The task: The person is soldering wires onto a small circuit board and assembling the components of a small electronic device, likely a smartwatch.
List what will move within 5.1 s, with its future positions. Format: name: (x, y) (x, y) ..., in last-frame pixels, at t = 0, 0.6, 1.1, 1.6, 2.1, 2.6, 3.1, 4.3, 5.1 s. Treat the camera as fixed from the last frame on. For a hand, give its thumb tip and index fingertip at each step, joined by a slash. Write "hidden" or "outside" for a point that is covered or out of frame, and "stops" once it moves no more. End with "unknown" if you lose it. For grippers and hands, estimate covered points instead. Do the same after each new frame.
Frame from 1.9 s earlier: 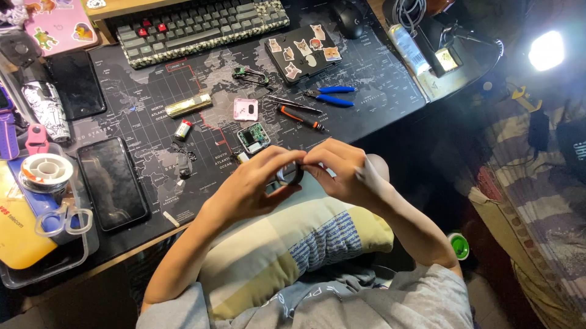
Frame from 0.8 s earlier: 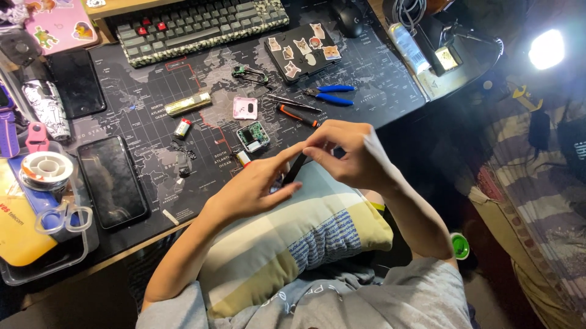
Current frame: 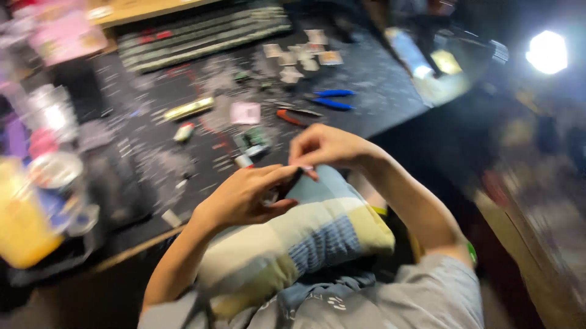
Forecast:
roll of black tape: (272, 195) (197, 239) (83, 297) (96, 270) (125, 247) (156, 246) (140, 236) (151, 199) (151, 199)
scissors with clear handles: (75, 218) (75, 218) (73, 212) (136, 205) (234, 192) (227, 209) (251, 190) (329, 136) (329, 136)
small piece of black tape: hidden hidden hidden hidden hidden hidden hidden (249, 182) (268, 160)
left hand: (291, 201)/(303, 170) (213, 244)/(209, 219) (124, 296)/(50, 259) (135, 268)/(52, 230) (168, 260)/(108, 203) (195, 266)/(157, 197) (183, 253)/(136, 191) (253, 208)/(249, 182) (237, 160)/(238, 162)
right hand: (293, 168)/(296, 172) (197, 213)/(203, 211) (91, 226)/(58, 218) (167, 204)/(161, 213) (243, 207)/(237, 192) (255, 223)/(251, 200) (270, 201)/(274, 195) (249, 179)/(239, 168) (271, 156)/(268, 157)

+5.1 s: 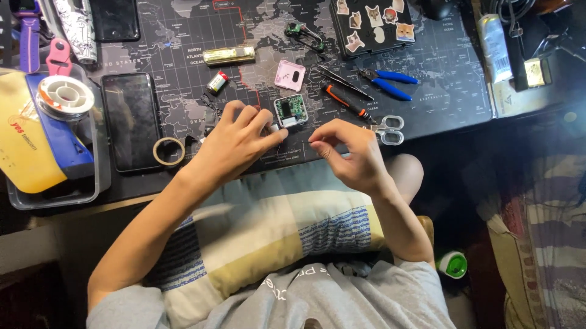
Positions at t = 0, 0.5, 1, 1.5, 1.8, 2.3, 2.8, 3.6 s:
small piece of black tape: (309, 143) (306, 134) (306, 144) (310, 136) hidden hidden hidden (317, 125)
left hand: (271, 131)/(273, 134) (272, 127)/(280, 122) (267, 123)/(272, 128) (267, 127)/(270, 128) (277, 152)/(269, 153) (283, 149)/(280, 150) (278, 154)/(268, 156) (280, 156)/(277, 150)
right hand: (314, 139)/(311, 140) (308, 139)/(308, 135) (314, 142)/(312, 142) (315, 133)/(319, 133) (309, 133)/(328, 127) (299, 120)/(285, 121) (290, 148)/(286, 148) (290, 149)/(286, 148)

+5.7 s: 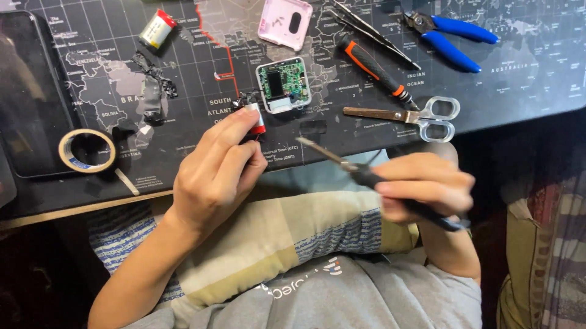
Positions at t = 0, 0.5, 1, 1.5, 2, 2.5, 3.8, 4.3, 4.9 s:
black soldering iron: (375, 181) (334, 173) (330, 173) (328, 171) (328, 172) (327, 171) (409, 166) (410, 164) (419, 160)
right hand: (382, 203)/(385, 189) (335, 186)/(340, 177) (332, 188)/(334, 177) (329, 186)/(332, 176) (330, 184)/(330, 175) (331, 185)/(331, 177) (426, 183)/(435, 172) (425, 181)/(435, 170) (434, 179)/(441, 166)

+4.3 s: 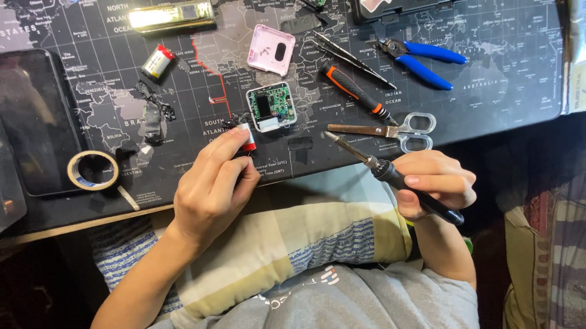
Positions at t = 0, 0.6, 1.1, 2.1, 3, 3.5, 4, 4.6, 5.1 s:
black soldering iron: (392, 175) (400, 171) outside hidden hidden hidden hidden hidden hidden
small silver battery with red end: (246, 137) (247, 138) (249, 139) (251, 138) (246, 138) (248, 147) (241, 150) (229, 145) (229, 133)
small piece of black tape: (299, 143) (299, 143) (299, 143) (299, 143) (303, 145) (305, 146) (291, 147) (258, 143) (269, 121)
left hand: (240, 155)/(242, 167) (239, 154)/(243, 166) (244, 151)/(246, 164) (265, 166)/(249, 159) (218, 136)/(262, 143) (234, 140)/(247, 143) (242, 150)/(251, 146) (244, 150)/(247, 136) (234, 132)/(246, 131)
right hand: (405, 191)/(415, 180) (413, 189)/(421, 177) outside outside (311, 151)/(317, 136) (307, 143)/(307, 142) (305, 138)/(304, 137) (273, 135)/(267, 126) (274, 117)/(276, 105)

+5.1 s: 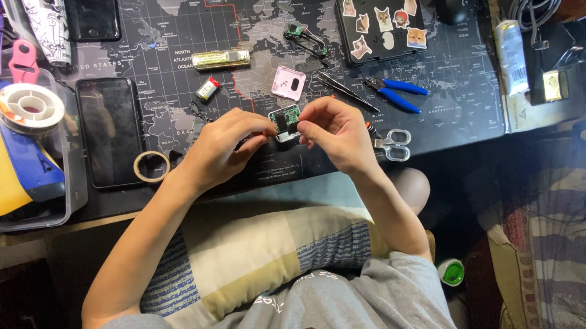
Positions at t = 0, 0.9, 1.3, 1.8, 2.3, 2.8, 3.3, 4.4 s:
small silver battery with red end: (265, 133) (268, 129) (270, 131) (271, 139) (274, 143) (274, 143) stops
small piece of black tape: (292, 128) (282, 127) (283, 128) (277, 149) (275, 152) stops
left hand: (268, 134)/(278, 132) (265, 129)/(264, 142) (267, 134)/(269, 133) (270, 136)/(268, 131) (262, 138)/(268, 131) (270, 153)/(272, 132) (273, 158)/(265, 151) (269, 148)/(262, 153)
right hand: (297, 125)/(298, 116) (289, 124)/(290, 118) (292, 124)/(294, 117) (283, 149)/(287, 144) (280, 151)/(282, 145) (281, 150)/(283, 146) (281, 149)/(284, 145) (277, 150)/(276, 148)

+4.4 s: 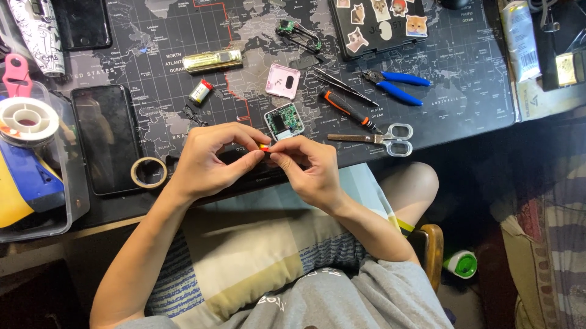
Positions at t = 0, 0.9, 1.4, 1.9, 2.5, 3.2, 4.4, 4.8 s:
small silver battery with red end: (265, 148) (266, 148) (266, 147) (267, 147) (267, 149) (260, 134) (269, 122) (276, 138)
small piece of black tape: (267, 156) (269, 154) (269, 153) (268, 154) (266, 155) (264, 140) (271, 131) (277, 140)
left hand: (263, 151)/(255, 156) (268, 155)/(258, 141) (265, 151)/(259, 138) (263, 147)/(262, 134) (262, 151)/(261, 134) (261, 133)/(266, 118) (262, 115)/(274, 98) (270, 130)/(277, 114)
right hand: (272, 152)/(271, 150) (271, 153)/(275, 146) (269, 153)/(274, 145) (270, 153)/(276, 143) (270, 156)/(280, 135) (324, 116)/(323, 99) (274, 148)/(286, 131) (282, 143)/(281, 138)

